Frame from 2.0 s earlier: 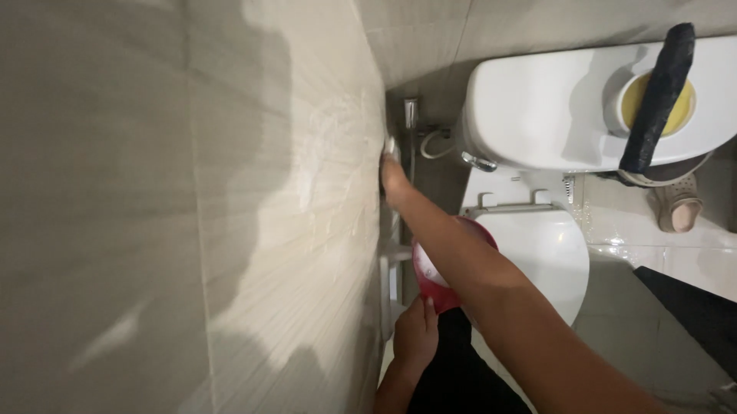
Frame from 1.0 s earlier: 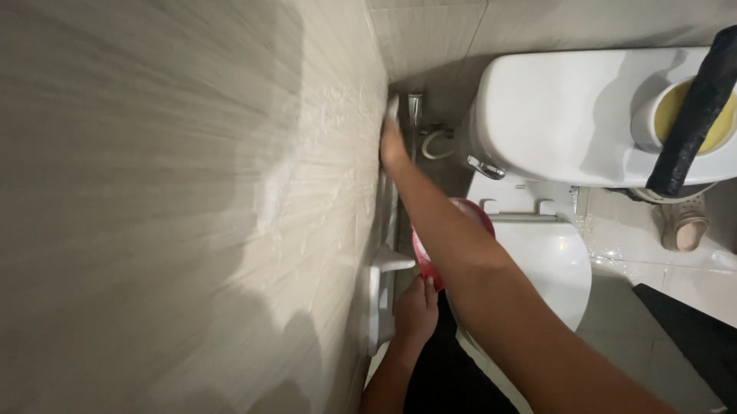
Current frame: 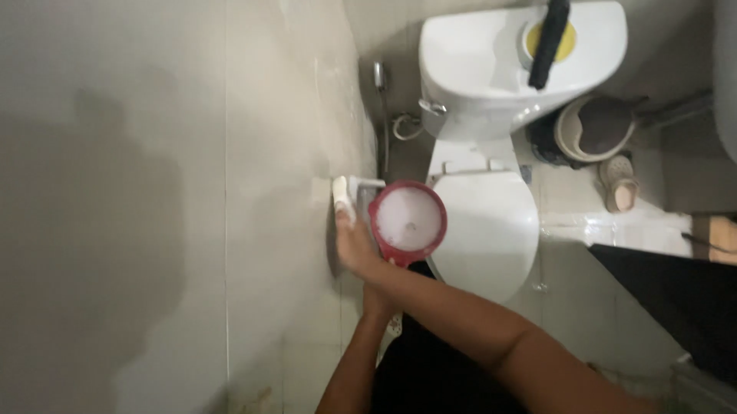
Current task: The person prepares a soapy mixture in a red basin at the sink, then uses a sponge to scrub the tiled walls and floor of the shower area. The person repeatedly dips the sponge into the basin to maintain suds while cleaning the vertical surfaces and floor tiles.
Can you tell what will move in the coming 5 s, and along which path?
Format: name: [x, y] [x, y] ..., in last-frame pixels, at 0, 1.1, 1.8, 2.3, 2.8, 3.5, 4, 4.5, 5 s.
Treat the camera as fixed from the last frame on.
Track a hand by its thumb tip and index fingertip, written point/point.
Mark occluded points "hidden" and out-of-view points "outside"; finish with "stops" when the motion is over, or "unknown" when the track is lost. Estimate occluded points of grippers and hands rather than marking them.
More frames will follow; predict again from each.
red plastic basin with handle: [409, 220] [702, 257] outside outside outside outside outside outside outside
pale yellow sponge: [342, 197] outside outside outside outside outside [728, 293] [691, 293] [679, 297]
dark door with silver knob: [679, 301] [679, 301] outside outside outside outside stops
left hand: [401, 270]/[393, 267] [650, 275]/[629, 280] outside outside/[726, 301] [731, 331]/[701, 326] [718, 318]/[690, 315] [717, 301]/[691, 300] [706, 305]/[679, 304] [694, 307]/[667, 306]
right hand: [343, 208]/[342, 204] outside outside outside outside outside [717, 302]/[733, 278] [685, 311]/[692, 290] [674, 312]/[680, 293]

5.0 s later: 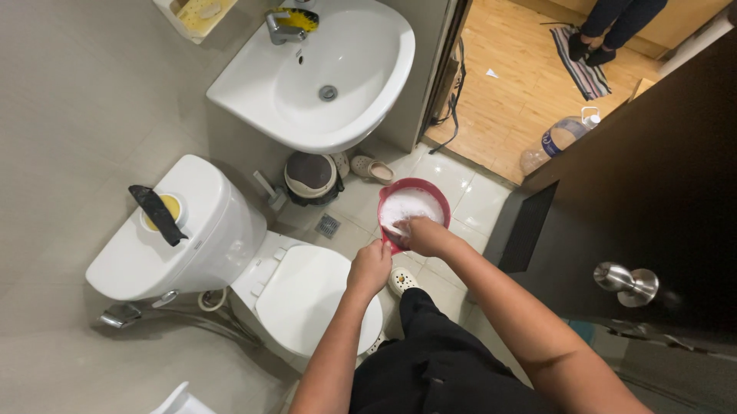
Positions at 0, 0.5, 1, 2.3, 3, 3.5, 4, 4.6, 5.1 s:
red plastic basin with handle: [413, 210] [413, 210] [419, 204] [486, 115] [466, 70] [474, 71] [481, 74] stops
pale yellow sponge: [396, 229] [399, 229] [406, 223] [466, 144] [451, 99] [458, 112] [462, 113] [467, 117] [468, 107]
left hand: [388, 242]/[385, 252] [387, 243]/[385, 252] [394, 236]/[392, 245] [458, 136]/[452, 151] [435, 85]/[429, 97] [441, 81]/[434, 94] [445, 82]/[438, 96] stops
right hand: [403, 241]/[396, 224] [402, 242]/[397, 229] [408, 236]/[412, 230] [469, 146]/[471, 144] [446, 102]/[449, 105] [453, 119]/[460, 120] [457, 114]/[462, 123] [465, 123]/[464, 123] [467, 112]/[466, 112]

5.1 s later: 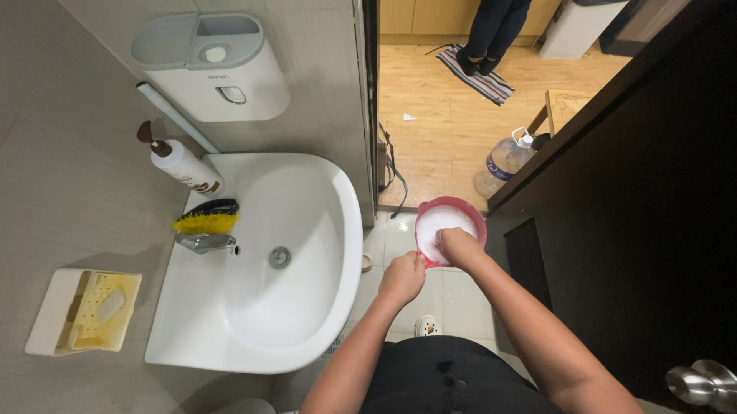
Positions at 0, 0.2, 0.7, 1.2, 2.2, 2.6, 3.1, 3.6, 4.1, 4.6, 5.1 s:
red plastic basin with handle: [450, 229] [450, 228] [450, 227] [438, 224] [443, 245] [444, 247] [444, 247] [446, 243] [445, 241] [447, 236] [440, 231]
pale yellow sponge: [440, 240] [438, 239] [444, 228] [428, 231] [436, 253] [437, 254] [436, 251] [438, 243] [435, 243] [435, 231] [430, 239]
left hand: [422, 255]/[417, 265] [421, 255]/[416, 264] [423, 254]/[419, 265] [417, 260]/[414, 271] [423, 278]/[420, 289] [418, 274]/[414, 285] [417, 273]/[413, 285] [419, 270]/[415, 281] [421, 267]/[417, 279] [423, 266]/[419, 280] [418, 273]/[419, 287]
right hand: [443, 246]/[440, 244] [426, 238]/[441, 240] [445, 240]/[443, 232] [427, 248]/[428, 225] [435, 259]/[435, 257] [440, 257]/[433, 257] [440, 255]/[434, 256] [431, 240]/[437, 245] [434, 245]/[442, 249] [439, 248]/[428, 237] [435, 256]/[423, 243]

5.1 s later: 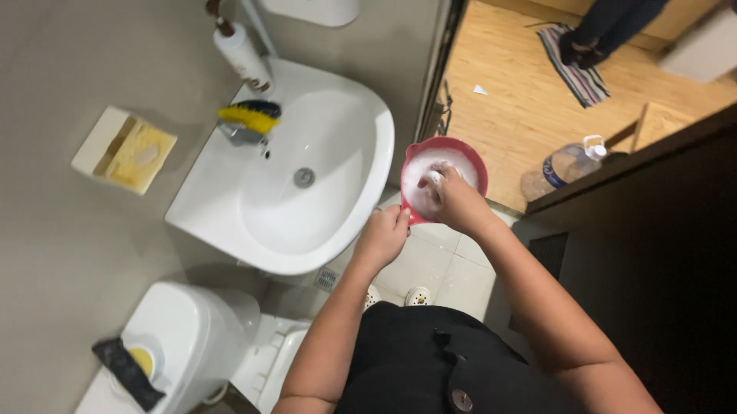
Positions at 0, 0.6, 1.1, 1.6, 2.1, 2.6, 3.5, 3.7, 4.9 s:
red plastic basin with handle: [443, 178] [379, 204] [382, 209] [440, 237] [464, 257] [443, 304] [490, 354] [494, 359] [478, 383]
pale yellow sponge: [432, 184] [371, 223] [379, 221] [430, 251] [453, 271] [429, 312] [467, 349] [469, 352] [456, 370]
left hand: [407, 209]/[405, 224] [353, 244]/[353, 260] [353, 247]/[355, 258] [416, 280]/[417, 293] [439, 298]/[437, 310] [414, 341]/[414, 352] [467, 399]/[465, 406] [469, 407]/[467, 412] outside
right hand: [431, 202]/[424, 186] [366, 242]/[361, 222] [373, 227]/[373, 209] [430, 262]/[429, 253] [453, 284]/[448, 269] [434, 323]/[430, 308] [477, 366]/[478, 350] [475, 373]/[474, 355] [463, 383]/[455, 364]

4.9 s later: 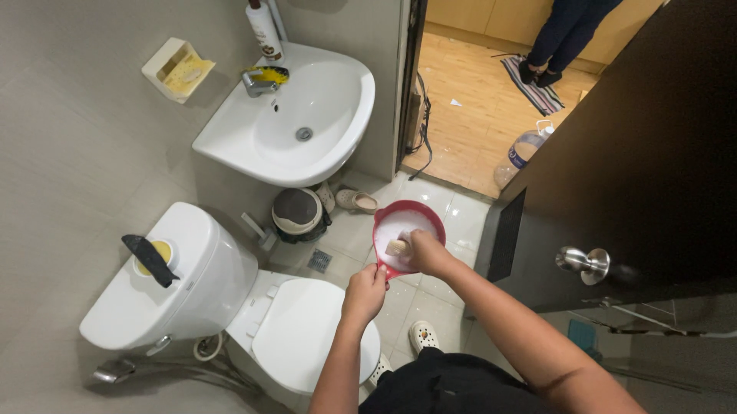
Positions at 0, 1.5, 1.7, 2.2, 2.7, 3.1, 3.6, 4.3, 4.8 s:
red plastic basin with handle: [409, 235] [395, 234] [392, 236] [385, 237] [367, 239] [361, 259] [325, 330] outside outside
pale yellow sponge: [398, 247] [384, 227] [378, 231] [372, 243] [365, 247] [362, 267] [323, 328] outside outside
left hand: [383, 266]/[384, 278] [373, 270]/[376, 281] [371, 272]/[374, 284] [368, 274]/[372, 286] [366, 279]/[371, 289] [367, 301]/[372, 310] [332, 377]/[343, 381] outside outside
right hand: [404, 257]/[398, 243] [394, 238]/[395, 229] [396, 240]/[393, 236] [366, 259]/[372, 245] [368, 259]/[360, 252] [376, 281]/[351, 266] [332, 320]/[323, 321] outside outside

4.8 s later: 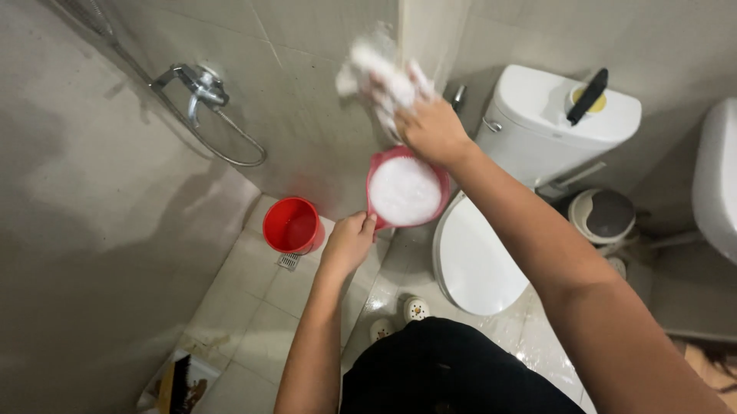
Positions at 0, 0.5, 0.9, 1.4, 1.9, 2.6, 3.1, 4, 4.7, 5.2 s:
red plastic basin with handle: [407, 189] [388, 183] [374, 189] [377, 194] [407, 194] [403, 192] [397, 194] [443, 218] [443, 224] [435, 222]
pale yellow sponge: [375, 76] [391, 52] [399, 141] [383, 182] [409, 209] [404, 204] [397, 198] [452, 217] [479, 165] [526, 109]
left hand: [374, 213]/[369, 228] [359, 211]/[359, 228] [348, 214]/[348, 227] [351, 217]/[349, 227] [376, 219]/[373, 227] [379, 223]/[378, 233] [370, 223]/[369, 233] [404, 232]/[396, 245] [407, 235]/[400, 246] [401, 236]/[393, 252]
right hand: [397, 122]/[372, 98] [419, 106]/[422, 106] [412, 160]/[398, 139] [395, 193]/[389, 187] [405, 226]/[405, 218] [404, 210]/[405, 202] [399, 214]/[388, 189] [456, 223]/[461, 218] [473, 186]/[468, 166] [522, 130]/[509, 119]

